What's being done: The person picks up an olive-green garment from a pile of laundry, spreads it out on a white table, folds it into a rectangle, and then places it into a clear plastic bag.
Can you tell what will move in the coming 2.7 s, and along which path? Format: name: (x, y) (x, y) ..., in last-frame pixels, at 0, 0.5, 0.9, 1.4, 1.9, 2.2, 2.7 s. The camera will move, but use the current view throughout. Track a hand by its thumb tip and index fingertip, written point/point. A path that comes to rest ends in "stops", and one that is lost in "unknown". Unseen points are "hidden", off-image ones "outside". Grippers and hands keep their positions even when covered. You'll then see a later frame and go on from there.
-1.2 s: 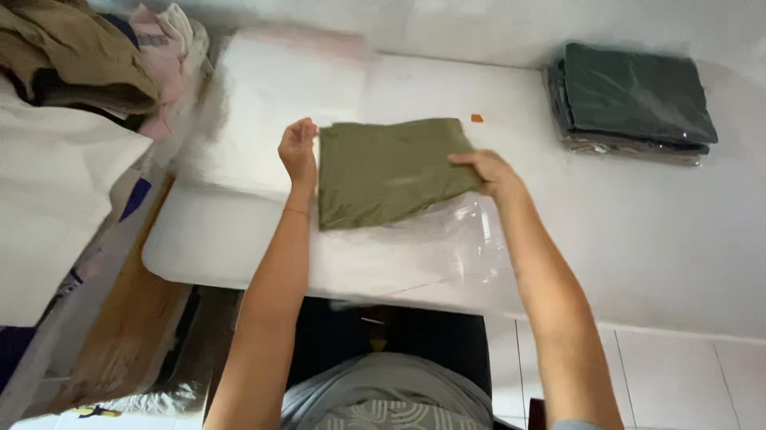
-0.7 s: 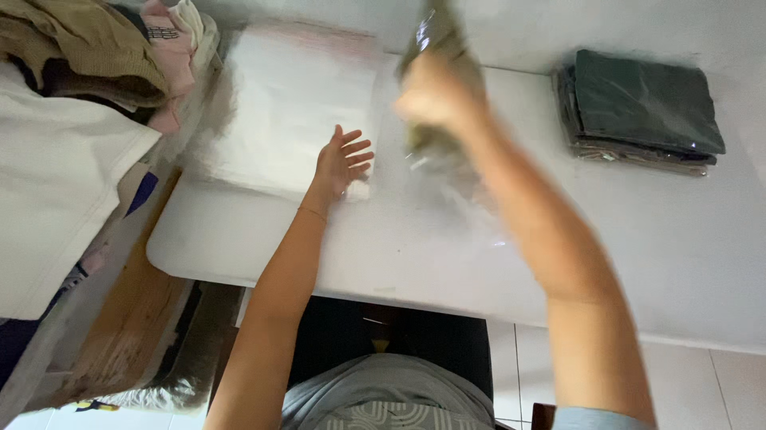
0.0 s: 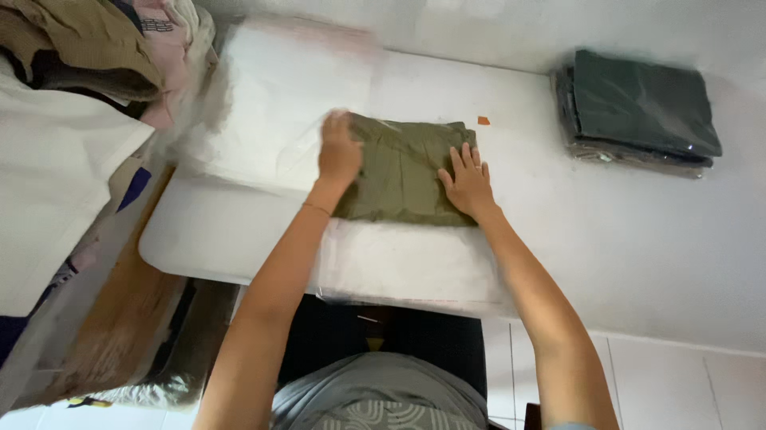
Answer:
left hand: (354, 140)/(336, 110) (402, 174)/(388, 146) (399, 172)/(385, 147) (358, 219)/(327, 215) (348, 205)/(328, 196) (353, 207)/(327, 196) (351, 211)/(328, 190)
right hand: (440, 168)/(452, 149) (420, 170)/(435, 146) (421, 170)/(434, 144) (477, 213)/(486, 216) (466, 213)/(476, 212) (469, 212)/(475, 209) (467, 212)/(474, 205)

